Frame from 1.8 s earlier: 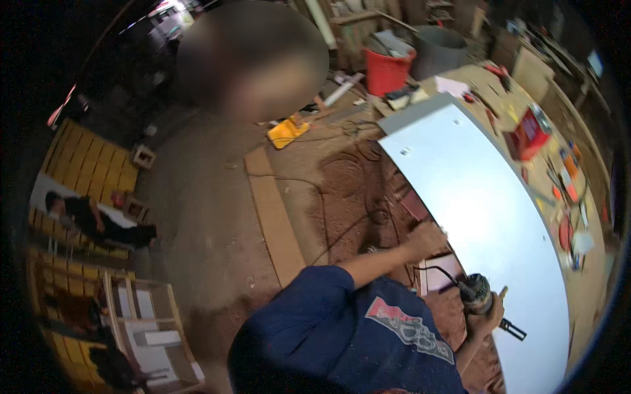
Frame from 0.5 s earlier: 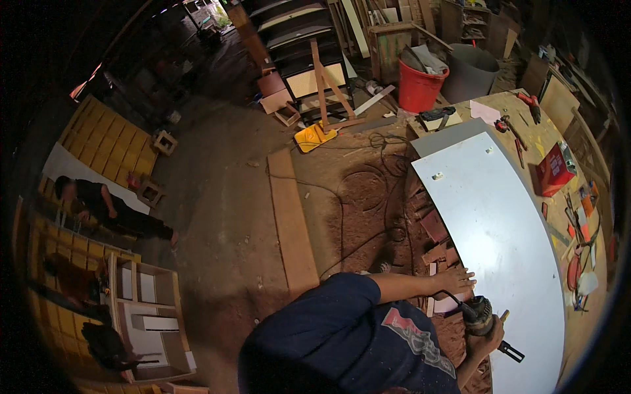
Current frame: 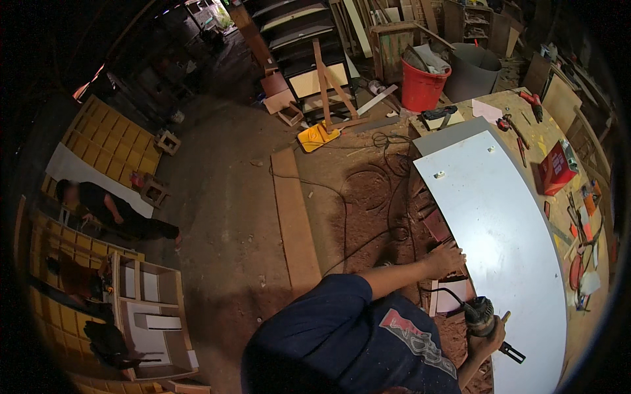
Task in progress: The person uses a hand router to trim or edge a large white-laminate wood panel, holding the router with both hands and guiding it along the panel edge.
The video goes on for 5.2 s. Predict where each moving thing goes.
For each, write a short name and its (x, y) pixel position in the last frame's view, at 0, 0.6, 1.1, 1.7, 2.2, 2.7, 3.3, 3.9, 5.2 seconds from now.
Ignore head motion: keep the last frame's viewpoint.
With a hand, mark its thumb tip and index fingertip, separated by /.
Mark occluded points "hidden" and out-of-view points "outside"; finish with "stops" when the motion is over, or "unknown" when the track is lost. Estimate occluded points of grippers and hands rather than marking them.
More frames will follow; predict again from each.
hand router with edge guide: (482, 321) (483, 318) (482, 305) (479, 288) (489, 278) (510, 262) (501, 250) (496, 255) (487, 258)
left hand: (454, 268)/(465, 260) (436, 234)/(448, 221) (419, 201)/(430, 191) (419, 174)/(414, 165) (412, 166)/(412, 168) (420, 186)/(416, 191) (451, 255)/(446, 253) (449, 255)/(444, 259) (445, 232)/(440, 236)
right hand: (478, 324)/(497, 316) (479, 324)/(498, 314) (476, 306)/(496, 301) (469, 286)/(491, 286) (483, 277)/(504, 275) (499, 261)/(518, 254) (498, 258)/(510, 243) (495, 262)/(505, 247) (494, 264)/(499, 252)

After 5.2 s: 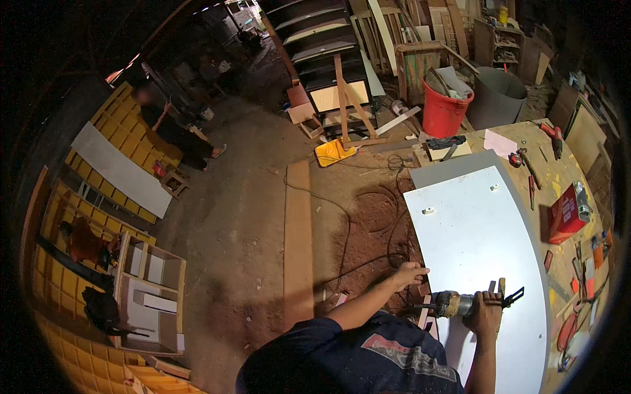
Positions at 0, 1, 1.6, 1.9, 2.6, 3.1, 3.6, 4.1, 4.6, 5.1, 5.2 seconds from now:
hand router with edge guide: (465, 304) (464, 304) (466, 304) (468, 304) (470, 302) (481, 294) (486, 300) (482, 303) stops
left hand: (429, 269)/(423, 272) (423, 244)/(418, 246) (425, 250)/(421, 252) (426, 254)/(422, 255) (427, 252)/(423, 256) (429, 253)/(424, 257) (425, 253)/(422, 259) (431, 246)/(427, 245) (438, 285)/(433, 282) (436, 301)/(436, 291) (433, 296)/(430, 289)
right hand: (472, 312)/(479, 301) (472, 313)/(479, 301) (471, 313)/(479, 301) (472, 311)/(479, 302) (473, 310)/(480, 299) (482, 307)/(491, 293) (482, 311)/(493, 290) (456, 306)/(465, 284) (486, 288)/(488, 293) stops

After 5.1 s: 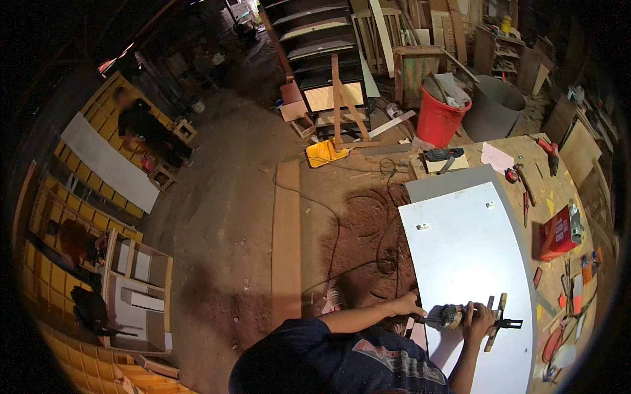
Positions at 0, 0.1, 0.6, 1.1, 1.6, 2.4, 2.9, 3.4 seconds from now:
left hand: (425, 314)/(425, 304) (423, 309)/(419, 301) (420, 274)/(416, 276) (410, 239)/(403, 234) (406, 223)/(397, 214) (400, 207)/(397, 210) (406, 236)/(402, 237) (415, 270)/(411, 272)

